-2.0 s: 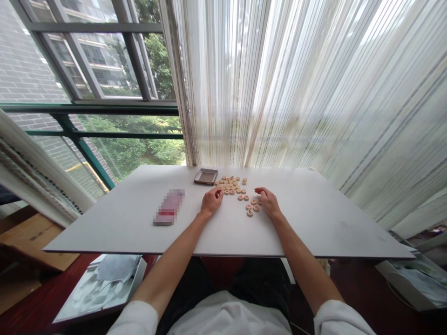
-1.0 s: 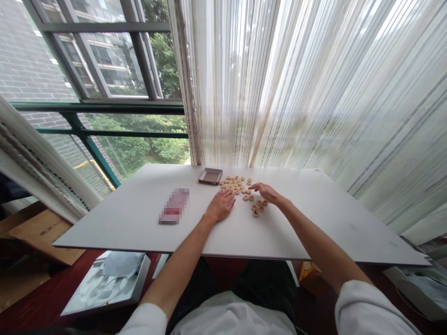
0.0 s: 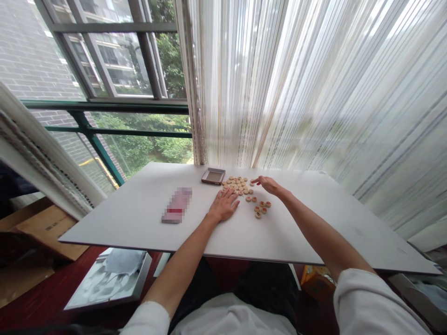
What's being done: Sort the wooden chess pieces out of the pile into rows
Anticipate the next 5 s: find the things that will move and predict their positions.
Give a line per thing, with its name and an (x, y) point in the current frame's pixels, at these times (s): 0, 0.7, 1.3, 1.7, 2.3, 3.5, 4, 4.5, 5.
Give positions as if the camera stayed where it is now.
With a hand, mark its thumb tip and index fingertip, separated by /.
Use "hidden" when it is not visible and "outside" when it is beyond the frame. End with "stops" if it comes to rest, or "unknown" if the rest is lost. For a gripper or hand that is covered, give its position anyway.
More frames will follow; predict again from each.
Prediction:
round wooden chess piece: hidden hidden hidden hidden hidden (234, 178) (247, 172) (241, 196) (237, 201)
left hand: (238, 202)/(239, 195) (227, 196)/(231, 193) (227, 195)/(230, 194) (226, 195)/(229, 194) (238, 202)/(241, 196) (236, 199)/(234, 194) (233, 196)/(232, 194) (235, 198)/(235, 197) (239, 203)/(239, 201)

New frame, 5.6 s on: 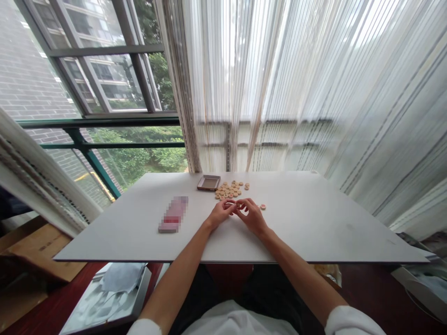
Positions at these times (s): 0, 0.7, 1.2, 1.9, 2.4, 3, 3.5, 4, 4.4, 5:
left hand: (237, 205)/(237, 202) (237, 206)/(237, 200) (237, 205)/(237, 200) (240, 210)/(239, 203) (241, 214)/(240, 206) (240, 209)/(238, 202) (237, 204)/(238, 200) (239, 207)/(236, 204) (237, 206)/(235, 206) (236, 204)/(237, 203)

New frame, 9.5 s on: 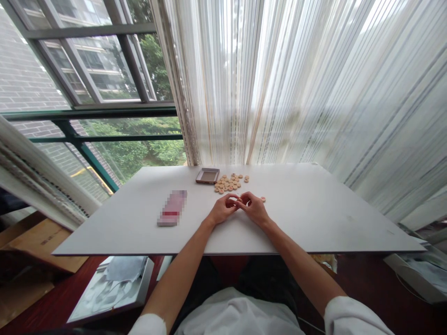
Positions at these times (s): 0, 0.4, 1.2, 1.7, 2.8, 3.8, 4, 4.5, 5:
round wooden chess piece: (240, 199) (256, 186) (263, 188) (254, 192) stops
left hand: (240, 207)/(239, 198) (239, 204)/(238, 199) (239, 203)/(238, 201) (238, 203)/(238, 201) (245, 204)/(252, 195) (242, 202)/(247, 194) (242, 202)/(246, 196) (241, 202)/(246, 195) (233, 192)/(236, 189)
right hand: (237, 201)/(240, 200) (257, 187)/(255, 184) (264, 187)/(263, 185) (254, 191)/(255, 191) (258, 190)/(256, 193) (262, 197)/(262, 194) (262, 198)/(262, 196) (264, 195)/(262, 195) (265, 190)/(263, 191)

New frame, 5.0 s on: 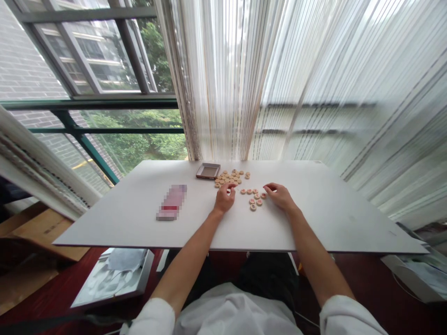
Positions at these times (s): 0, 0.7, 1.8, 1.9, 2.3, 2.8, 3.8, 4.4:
round wooden chess piece: hidden hidden (241, 172) (241, 172) (236, 172) (241, 172) (235, 193) (236, 193)
left hand: (233, 189)/(237, 186) (247, 208)/(253, 201) (225, 192)/(228, 188) (224, 191)/(227, 188) (218, 190)/(223, 187) (218, 190)/(222, 187) (235, 191)/(237, 192) (238, 194)/(237, 192)
right hand: (265, 188)/(264, 188) (258, 199)/(258, 188) (261, 181)/(258, 178) (259, 178)/(255, 175) (238, 174)/(234, 171) (240, 172)/(241, 169) (239, 194)/(236, 190) (239, 199)/(235, 192)

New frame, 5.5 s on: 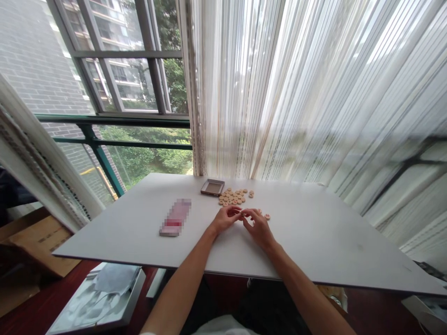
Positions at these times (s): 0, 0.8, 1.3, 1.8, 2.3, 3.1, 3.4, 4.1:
round wooden chess piece: (242, 213) (253, 208) (240, 212) (242, 212) (241, 212) (251, 211) (249, 208) (245, 205)
right hand: (245, 218)/(242, 213) (255, 209)/(254, 206) (244, 218)/(240, 211) (245, 217)/(241, 210) (246, 217)/(241, 208) (260, 210)/(254, 211) (257, 209)/(250, 206) (255, 208)/(246, 204)

